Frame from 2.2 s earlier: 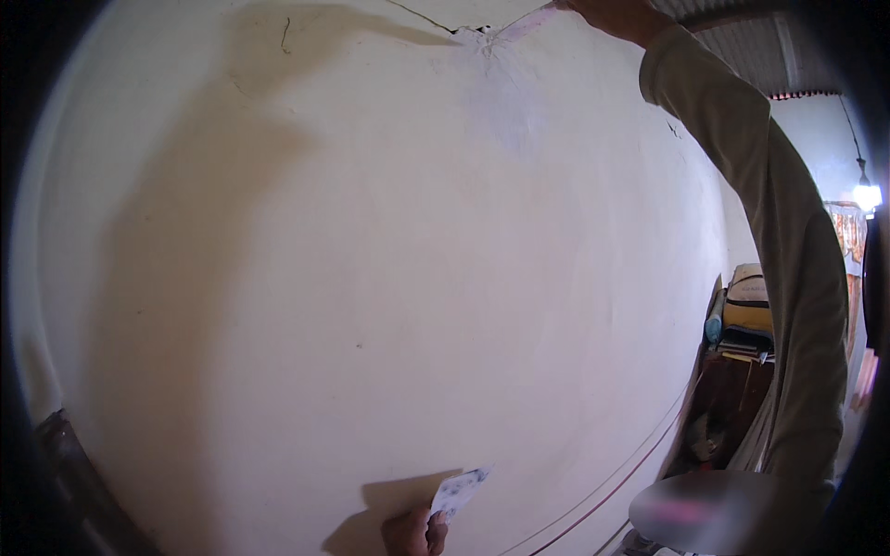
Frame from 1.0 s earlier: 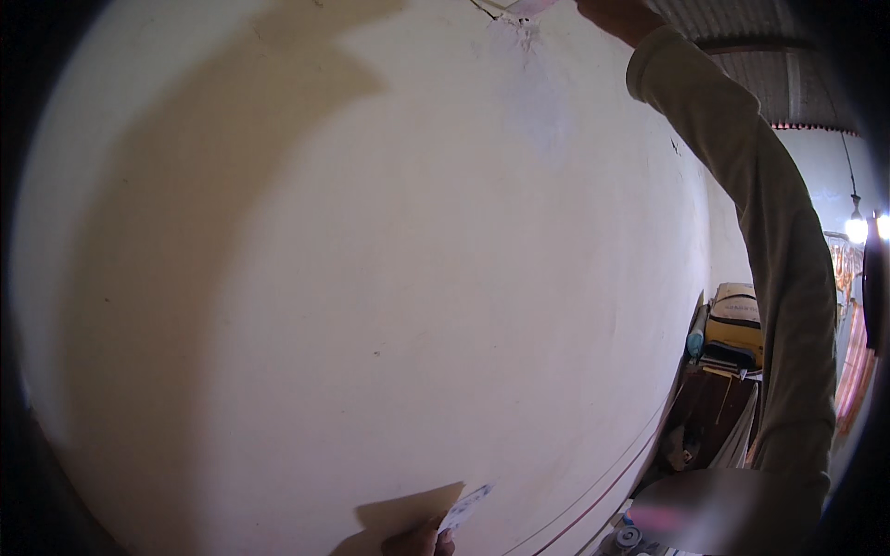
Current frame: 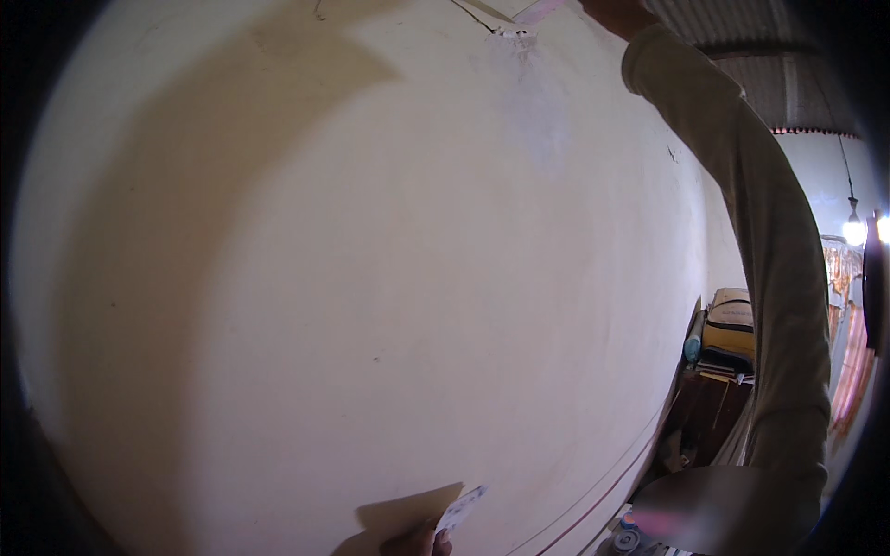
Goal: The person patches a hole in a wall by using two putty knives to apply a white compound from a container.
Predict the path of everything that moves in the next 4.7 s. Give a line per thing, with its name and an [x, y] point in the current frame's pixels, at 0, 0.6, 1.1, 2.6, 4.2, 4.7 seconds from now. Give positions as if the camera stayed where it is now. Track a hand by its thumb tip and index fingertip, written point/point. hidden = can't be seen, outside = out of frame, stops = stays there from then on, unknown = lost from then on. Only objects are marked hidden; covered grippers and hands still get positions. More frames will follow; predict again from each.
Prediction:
narrow pinkish putty knife: [548, 7] [520, 6] [559, 5] [543, 1] [570, 82] [617, 433]
wide stained putty knife: [455, 513] [447, 510] [450, 509] [447, 506] [427, 508] [492, 543]
left hand: [441, 533]/[437, 513] [433, 531]/[429, 511] [435, 529]/[430, 511] [432, 528]/[427, 512] [418, 523]/[411, 510] [469, 554]/[469, 549]
right hand: outside outside outside outside [582, 100]/[580, 88] [640, 441]/[622, 436]

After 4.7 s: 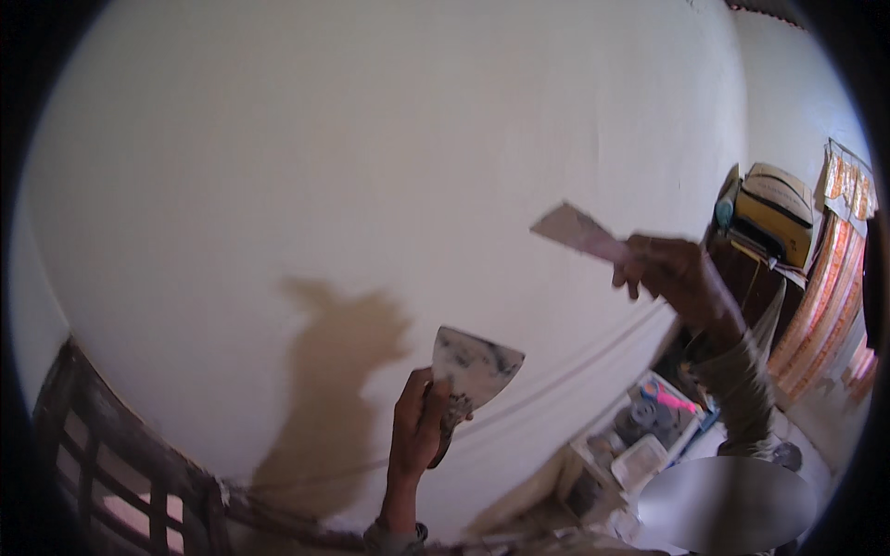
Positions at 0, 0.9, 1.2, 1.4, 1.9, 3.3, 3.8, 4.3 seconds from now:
narrow pinkish putty knife: [601, 245] [628, 392] [594, 423] [592, 427] [583, 427] outside outside outside
wide stained putty knife: [470, 373] [512, 425] [530, 422] [545, 418] [524, 416] [399, 308] [404, 309] [406, 313]
left hand: [442, 382]/[448, 378] [492, 436]/[493, 431] [514, 441]/[512, 421] [516, 452]/[535, 421] [507, 441]/[510, 421] [383, 322]/[380, 312] [400, 316]/[395, 294] [396, 324]/[391, 301]
right hand: [628, 260]/[609, 252] [636, 414]/[625, 407] [613, 438]/[602, 439] [610, 438]/[595, 435] [600, 436]/[588, 439] outside outside outside

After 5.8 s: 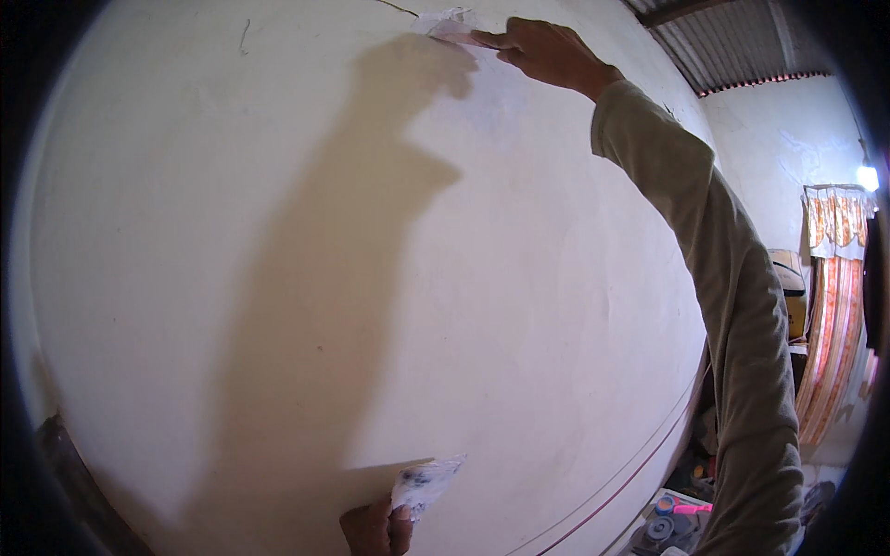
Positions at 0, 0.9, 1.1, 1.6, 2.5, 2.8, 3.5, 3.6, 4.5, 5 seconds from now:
narrow pinkish putty knife: [470, 38] [510, 89] [526, 114] [506, 107] [554, 130] [513, 112] [504, 143] [512, 181] [528, 104] [544, 128]
left hand: [404, 505]/[395, 482] [403, 503]/[400, 493] [402, 503]/[399, 494] [404, 503]/[398, 500] [405, 500]/[399, 491] [407, 499]/[403, 493] [404, 501]/[399, 487] stops
right hand: [507, 51]/[484, 35] [531, 105]/[542, 102] [548, 132]/[539, 110] [533, 127]/[517, 107] [565, 151]/[561, 134] [528, 141]/[531, 129] [516, 175]/[513, 144] [522, 208]/[514, 176] [529, 123]/[531, 111] [542, 154]/[542, 151]

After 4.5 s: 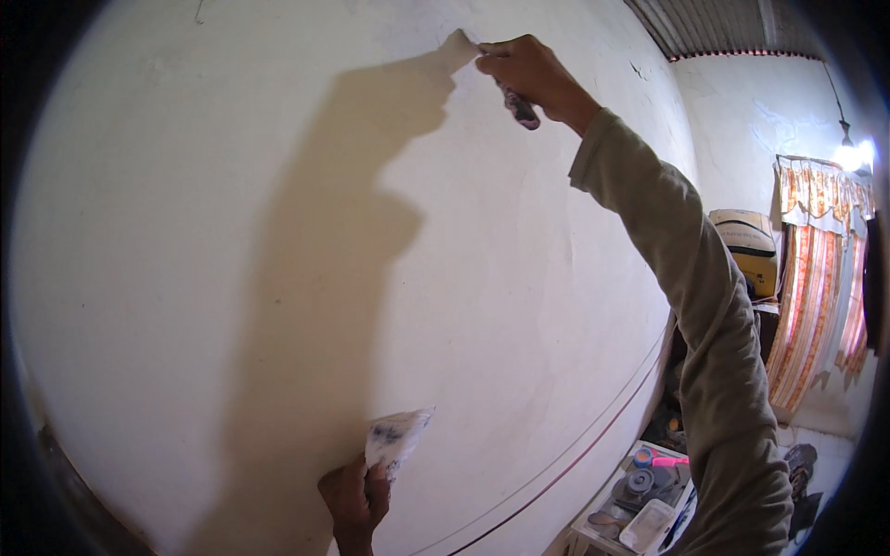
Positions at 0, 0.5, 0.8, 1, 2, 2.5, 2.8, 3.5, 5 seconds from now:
narrow pinkish putty knife: [480, 47] [496, 69] [490, 204] [624, 301] [659, 534] [655, 527] [658, 522] [645, 530] [662, 519]
wide stained putty knife: [392, 442] [393, 441] [382, 442] [376, 443] outside [622, 548] [628, 544] [603, 554] [604, 537]
rectangular plastic compound container: [647, 527] [647, 527] [647, 527] [647, 527] [647, 527] [646, 526] [650, 527] [643, 522] [633, 514]
left hand: [377, 465]/[372, 455] [379, 463]/[371, 451] [367, 467]/[364, 458] [363, 472]/[363, 466] outside [616, 550]/[611, 537] [621, 550]/[621, 540] [600, 547]/[600, 549] [622, 542]/[613, 536]
right hand: [480, 65]/[483, 55] [494, 94]/[494, 93] [535, 235]/[506, 212] [647, 326]/[625, 304] [669, 538]/[666, 538] [661, 531]/[661, 531] [659, 530]/[659, 528] [655, 541]/[653, 536] [666, 529]/[671, 516]

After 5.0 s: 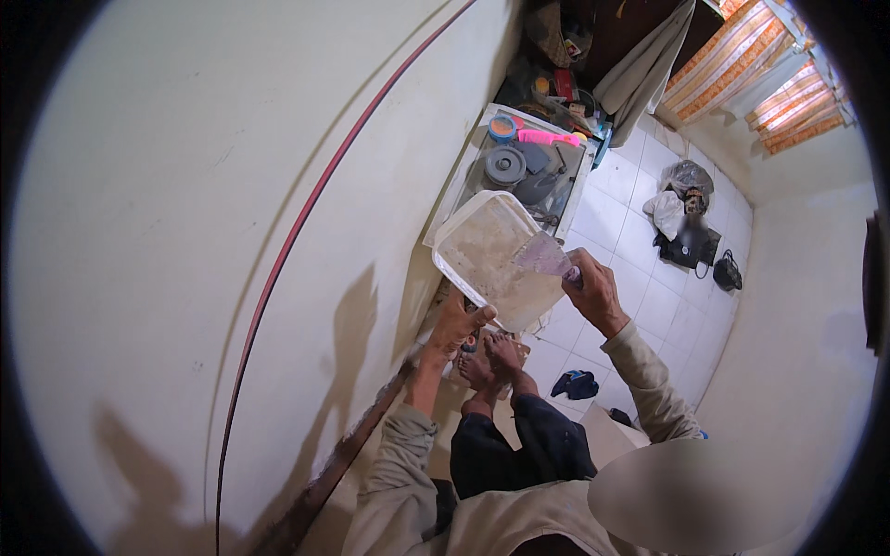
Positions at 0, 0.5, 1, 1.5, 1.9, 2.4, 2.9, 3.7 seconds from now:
narrow pinkish putty knife: [555, 263] [567, 252] [548, 265] [519, 316] [520, 343] [503, 341] [513, 326] [512, 339]
wide stained putty knife: [464, 291] [461, 302] [456, 310] [444, 311] [440, 334] stops
rectangular plastic compound container: [501, 259] [496, 268] [489, 276] [481, 290] [464, 309] [461, 317] [456, 324] [454, 314]
left hand: [494, 310]/[481, 278] [505, 325]/[474, 279] [508, 333]/[464, 294] [498, 338]/[451, 301] [488, 346]/[439, 307] [484, 349]/[436, 313] [481, 349]/[432, 305] [485, 358]/[433, 310]
right hand: [564, 281]/[569, 262] [585, 292]/[595, 268] [586, 301]/[571, 271] [554, 346]/[541, 326] [557, 364]/[539, 346] [551, 359]/[532, 336] [553, 354]/[533, 330] [543, 364]/[538, 342]

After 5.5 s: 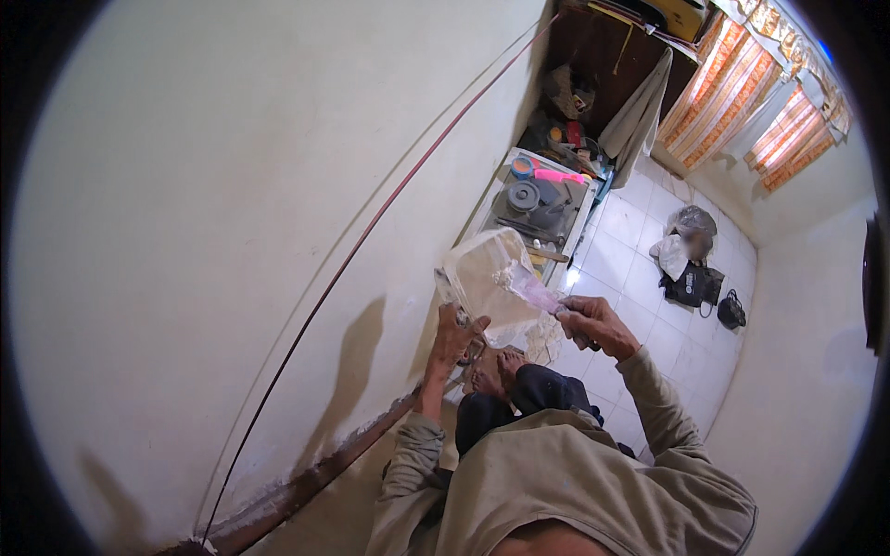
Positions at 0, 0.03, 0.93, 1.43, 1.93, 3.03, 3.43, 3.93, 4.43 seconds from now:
narrow pinkish putty knife: [541, 297] [543, 301] [574, 331] [566, 293] [534, 255] [532, 251] [528, 260] [509, 225] [508, 250]
wide stained putty knife: [451, 296] [450, 297] [481, 244] [472, 259] [495, 282] [454, 288] [429, 265] [454, 286] [449, 299]
rectangular plastic compound container: [492, 284] [493, 288] [520, 252] stops
left hand: [487, 322]/[466, 311] [485, 325]/[465, 314] [504, 264]/[489, 254] [471, 275]/[464, 269] [476, 288]/[484, 292] [436, 313]/[444, 304] [424, 301]/[428, 286] [437, 317]/[440, 303] [433, 333]/[437, 311]
right hand: [564, 315]/[553, 311] [563, 320]/[553, 317] [579, 353]/[574, 353] [571, 313]/[565, 308] [556, 268]/[542, 250] [549, 256]/[557, 265] [558, 279]/[546, 275] [528, 240]/[522, 225] [525, 248]/[519, 243]

